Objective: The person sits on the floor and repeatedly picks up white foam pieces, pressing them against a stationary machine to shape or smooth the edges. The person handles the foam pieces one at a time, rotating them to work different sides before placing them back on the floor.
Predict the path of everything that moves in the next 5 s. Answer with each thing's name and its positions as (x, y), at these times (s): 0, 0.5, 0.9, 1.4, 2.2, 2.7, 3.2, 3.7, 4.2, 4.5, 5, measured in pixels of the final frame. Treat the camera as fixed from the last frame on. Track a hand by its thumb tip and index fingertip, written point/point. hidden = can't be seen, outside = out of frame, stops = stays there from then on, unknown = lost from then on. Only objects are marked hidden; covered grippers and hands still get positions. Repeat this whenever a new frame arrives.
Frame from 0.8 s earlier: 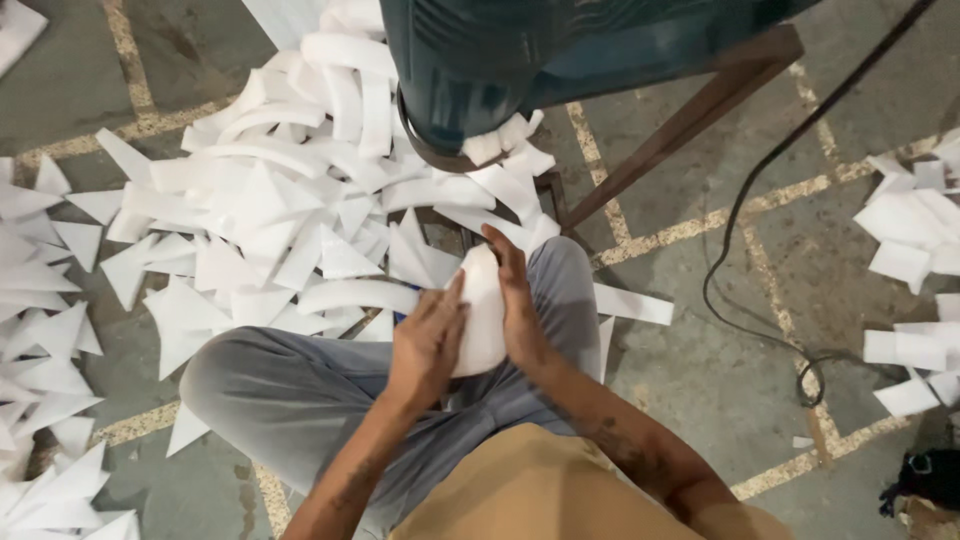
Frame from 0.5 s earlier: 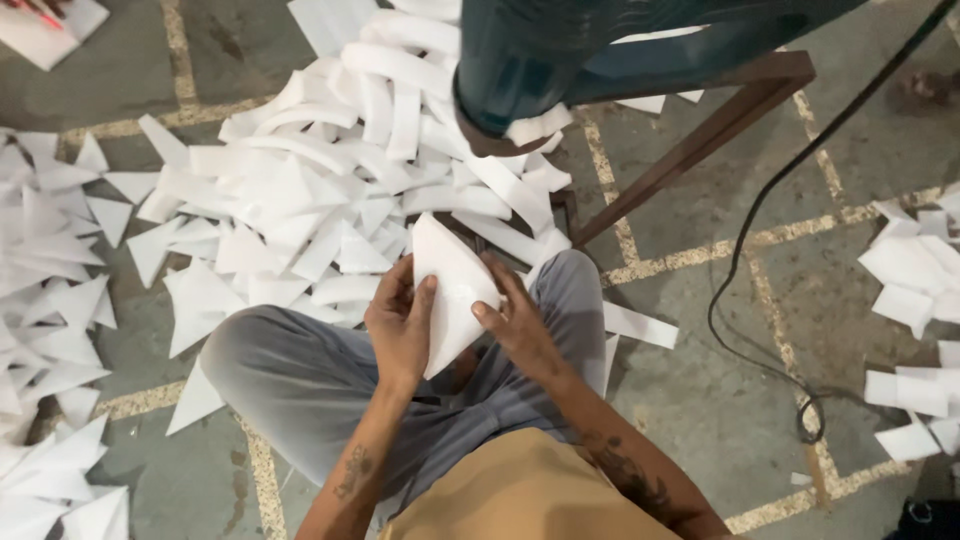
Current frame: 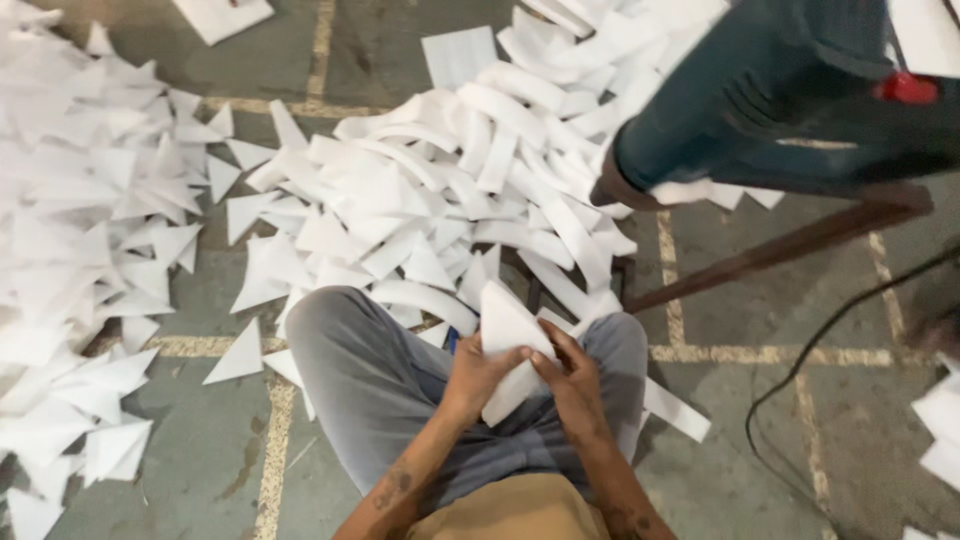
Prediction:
white foam wedge assembly: (511, 348) (511, 357) (530, 355) (428, 318) hidden hidden hidden hidden hidden hidden hidden
left hand: (526, 351)/(524, 340) (524, 350)/(521, 342) (510, 357)/(511, 348) (526, 392)/(533, 386) (460, 242)/(431, 250) (425, 248)/(387, 204) (431, 218)/(424, 186) (469, 262)/(451, 230) (507, 321)/(481, 291) (516, 340)/(495, 304) (515, 353)/(517, 313)
right hand: (532, 355)/(539, 322) (539, 364)/(545, 330) (567, 363)/(568, 336) (498, 330)/(475, 334) (606, 378)/(608, 376) (608, 371)/(611, 376) (598, 300)/(601, 309) (602, 338)/(605, 347) (614, 359)/(614, 359) (605, 357)/(606, 364) (613, 355)/(611, 353)

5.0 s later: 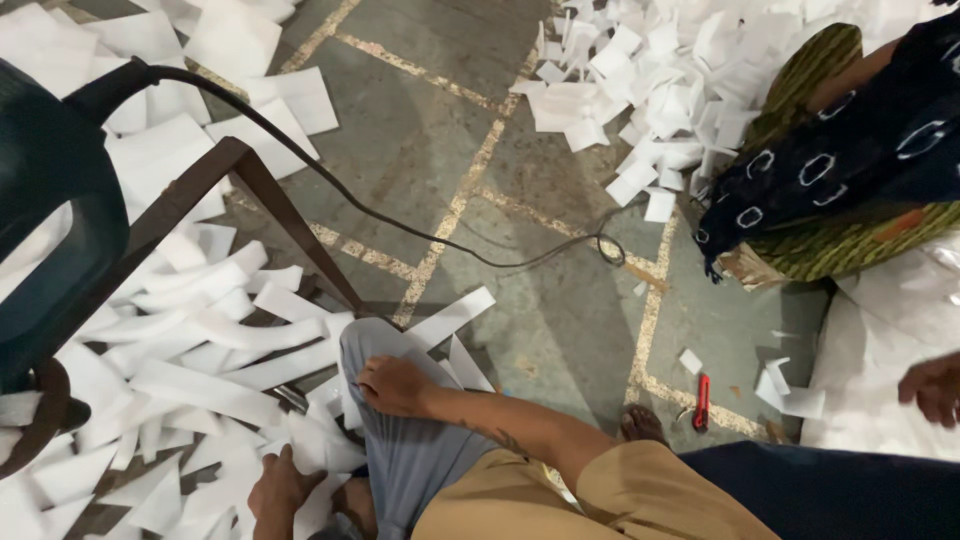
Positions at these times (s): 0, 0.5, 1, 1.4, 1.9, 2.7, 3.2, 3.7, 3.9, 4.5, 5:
curved white foam strip: hidden hidden (144, 532) outside outside outside outside outside outside outside outside
white foam triangle: hidden hidden (222, 503) (259, 538) outside outside (214, 511) (171, 494) (187, 534) (186, 537) outside
left hand: (327, 474)/(289, 450) (270, 460)/(250, 457) (172, 523)/outside outside outside/(201, 511) outside/(162, 513) outside/(116, 470) outside/(37, 446) outside/(95, 489) outside outside
right hand: (362, 391)/(362, 388) (360, 394)/(363, 393) (253, 537)/(262, 499) outside/(262, 527) outside outside/(203, 511) (210, 486)/(191, 452) (155, 460)/(144, 458) (189, 522)/(166, 483) (205, 518)/(174, 508) outside

